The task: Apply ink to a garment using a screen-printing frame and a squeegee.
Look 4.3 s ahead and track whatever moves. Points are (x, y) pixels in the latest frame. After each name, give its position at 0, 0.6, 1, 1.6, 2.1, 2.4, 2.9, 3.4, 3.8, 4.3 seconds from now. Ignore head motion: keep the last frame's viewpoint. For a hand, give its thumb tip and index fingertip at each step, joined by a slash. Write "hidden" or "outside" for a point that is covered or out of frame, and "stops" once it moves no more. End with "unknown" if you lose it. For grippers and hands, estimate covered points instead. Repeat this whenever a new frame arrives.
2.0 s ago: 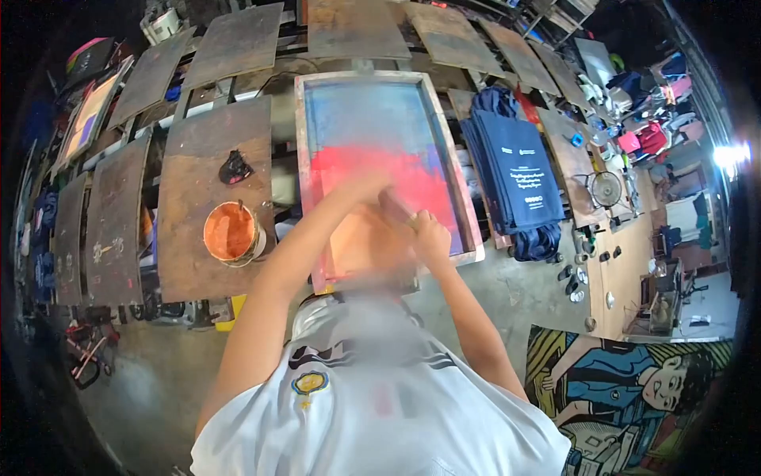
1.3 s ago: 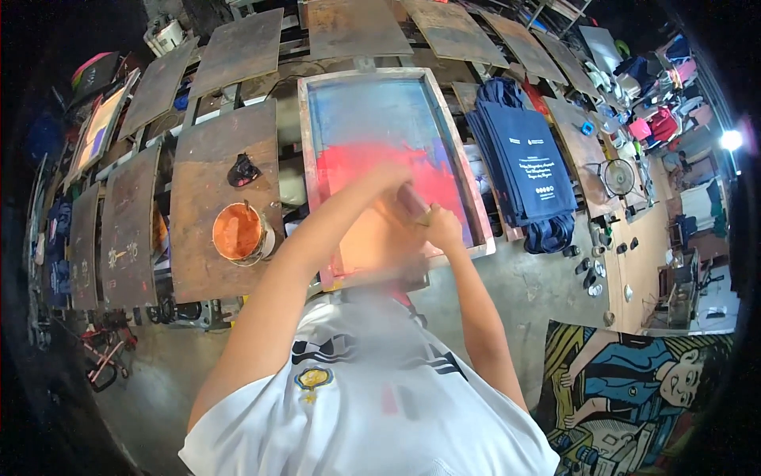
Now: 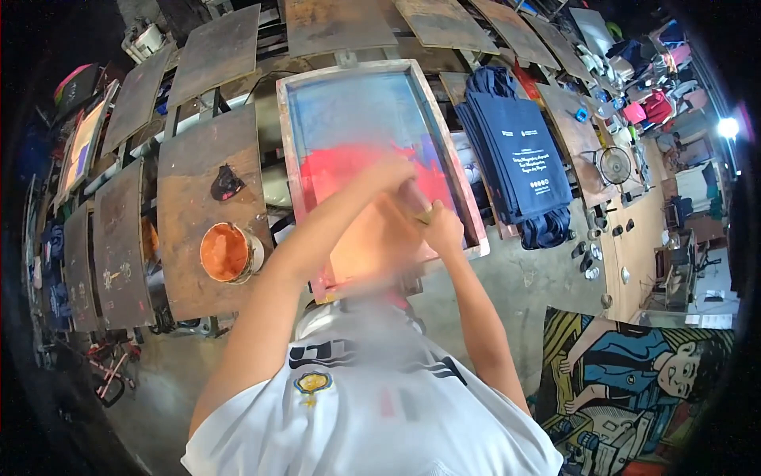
wooden-handled squeegee: (414, 201) (370, 196) (352, 204) (359, 195) (333, 203) (336, 190) (324, 209) (330, 206) (321, 217) (320, 223)
left hand: (392, 189)/(404, 182) (347, 200)/(354, 180) (337, 219)/(330, 196) (341, 203)/(345, 180) (327, 224)/(311, 208) (321, 199)/(318, 176) (320, 226)/(303, 203) (321, 217)/(305, 193) (322, 236)/(303, 216) (320, 245)/(299, 232)
right hand: (412, 221)/(434, 213) (382, 208)/(394, 191) (371, 209)/(369, 188) (375, 210)/(386, 189) (353, 203)/(344, 185) (357, 200)/(360, 178) (347, 204)/(335, 188) (350, 205)/(343, 185) (340, 200)/(329, 187) (337, 210)/(322, 201)

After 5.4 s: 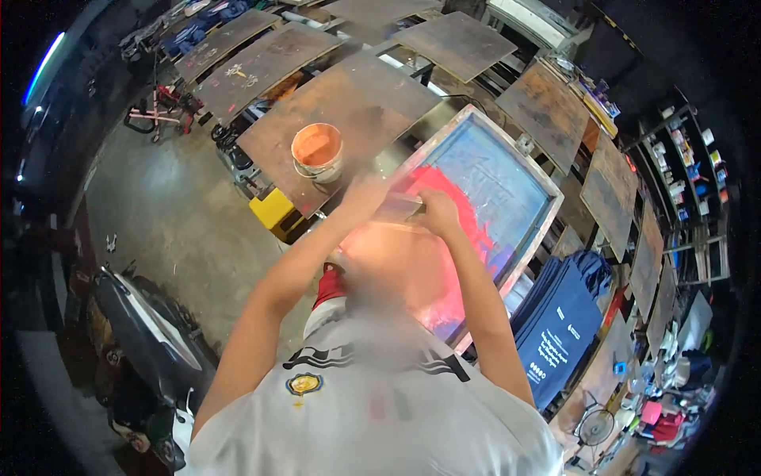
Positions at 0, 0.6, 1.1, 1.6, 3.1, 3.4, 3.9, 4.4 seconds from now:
wooden-handled squeegee: (398, 208) (401, 221) (434, 223) (444, 243) (396, 263) (378, 261) (395, 253) (378, 247)
left hand: (380, 213)/(382, 188) (393, 221)/(398, 198) (413, 221)/(431, 199) (431, 227)/(449, 218) (374, 256)/(393, 242) (358, 255)/(374, 239) (374, 242)/(394, 232) (360, 245)/(372, 226)
right hand: (415, 220)/(420, 202) (416, 234)/(429, 219) (436, 243)/(454, 233) (445, 260)/(463, 259) (398, 281)/(416, 267) (381, 280)/(402, 261) (391, 272)/(411, 262) (387, 266)/(402, 250)

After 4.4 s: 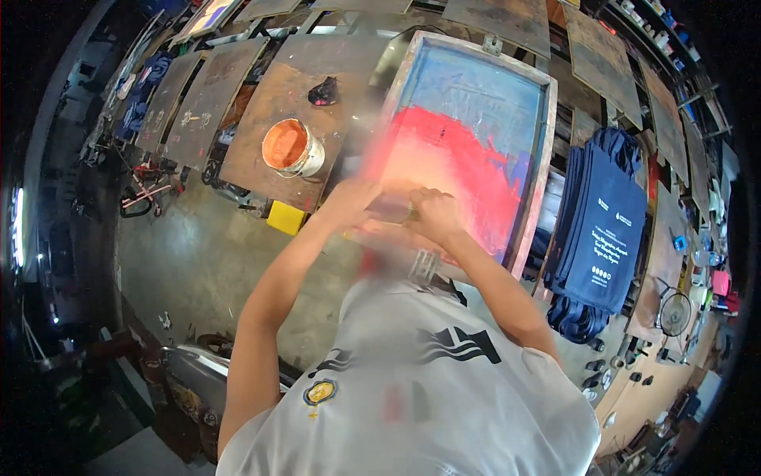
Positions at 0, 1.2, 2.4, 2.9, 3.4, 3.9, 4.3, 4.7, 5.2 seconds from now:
wooden-handled squeegee: (391, 209) (412, 207) (409, 193) (389, 212) (403, 199) (400, 222) (411, 200) (408, 200) (401, 211)
left hand: (374, 215)/(377, 192) (395, 199)/(409, 185) (394, 189)/(405, 176) (373, 210)/(382, 191) (383, 198)/(390, 182) (379, 224)/(382, 204) (392, 203)/(398, 183) (391, 206)/(393, 187) (385, 221)/(390, 197)
right hand: (409, 224)/(416, 203) (409, 229)/(430, 223) (418, 216)/(429, 207) (405, 227)/(414, 222) (422, 215)/(424, 200) (409, 243)/(421, 220) (423, 223)/(431, 201) (422, 216)/(432, 200) (418, 230)/(427, 213)

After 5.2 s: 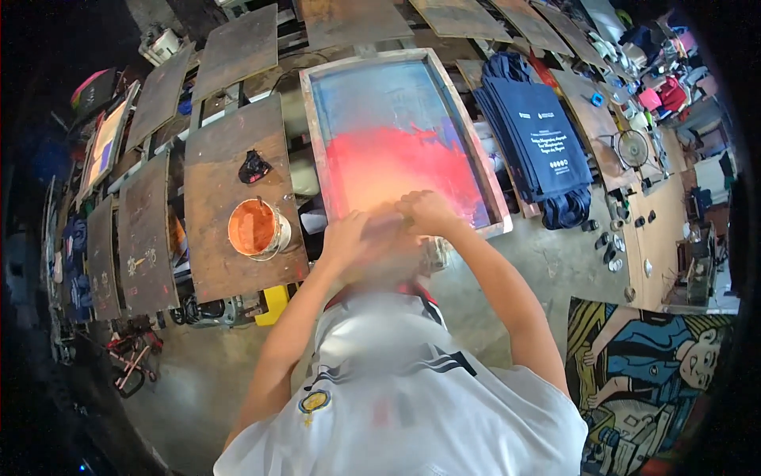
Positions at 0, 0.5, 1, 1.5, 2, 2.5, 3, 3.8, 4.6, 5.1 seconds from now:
wooden-handled squeegee: (383, 225) (383, 216) (416, 198) (399, 186) (434, 189) (396, 192) (423, 186) (422, 181) (369, 189) (368, 183)
left hand: (375, 241)/(367, 219) (371, 228)/(365, 211) (403, 198)/(412, 179) (390, 189)/(399, 171) (420, 186)/(435, 172) (388, 196)/(386, 176) (404, 185)/(415, 165) (403, 181)/(415, 161) (366, 202)/(352, 182) (366, 199)/(353, 175)
right hand: (406, 231)/(403, 212) (405, 231)/(408, 212) (427, 221)/(441, 211) (423, 210)/(439, 206) (435, 208)/(449, 206) (411, 208)/(424, 190) (423, 205)/(443, 197) (424, 200)/(443, 188) (390, 200)/(389, 177) (387, 191)/(390, 172)

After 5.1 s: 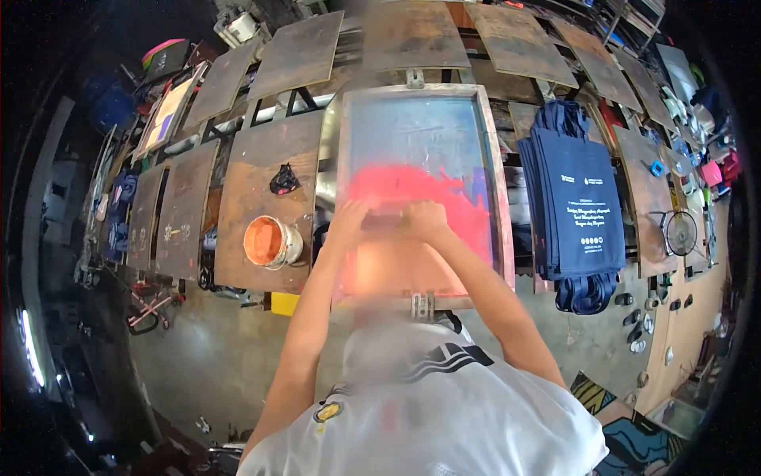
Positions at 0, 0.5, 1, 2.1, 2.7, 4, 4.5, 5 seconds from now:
wooden-handled squeegee: (384, 223) (382, 226) (402, 203) (393, 241) (394, 274) (398, 235) (417, 254) (453, 251)
left hand: (378, 237)/(371, 212) (374, 233)/(362, 213) (392, 210)/(383, 193) (384, 250)/(376, 232) (378, 277)/(374, 262) (379, 236)/(375, 222) (397, 256)/(398, 238) (428, 238)/(449, 224)
right hand: (400, 235)/(409, 215) (399, 229)/(402, 213) (416, 210)/(426, 193) (417, 240)/(419, 235) (417, 272)/(416, 265) (421, 235)/(421, 233) (431, 263)/(443, 259) (443, 266)/(463, 265)

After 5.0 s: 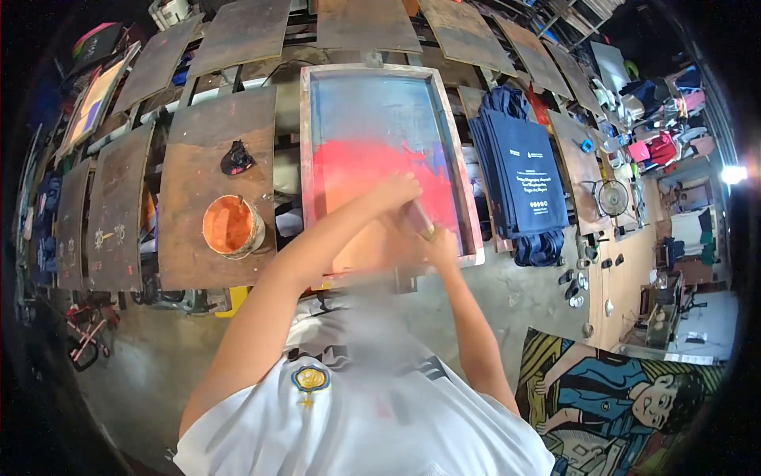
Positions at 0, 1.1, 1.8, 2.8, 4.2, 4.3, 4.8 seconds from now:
wooden-handled squeegee: (420, 220) (396, 209) (358, 226) (352, 213) (351, 228) (352, 219) (367, 240)
left hand: (393, 210)/(414, 195) (371, 199)/(389, 186) (345, 240)/(349, 210) (341, 229)/(338, 206) (335, 239)/(337, 217) (338, 226)/(341, 206) (350, 258)/(346, 232)
right hand: (414, 235)/(431, 233) (389, 223)/(407, 221) (378, 239)/(376, 217) (369, 229)/(372, 207) (366, 253)/(376, 233) (366, 231)/(379, 216) (388, 244)/(382, 228)

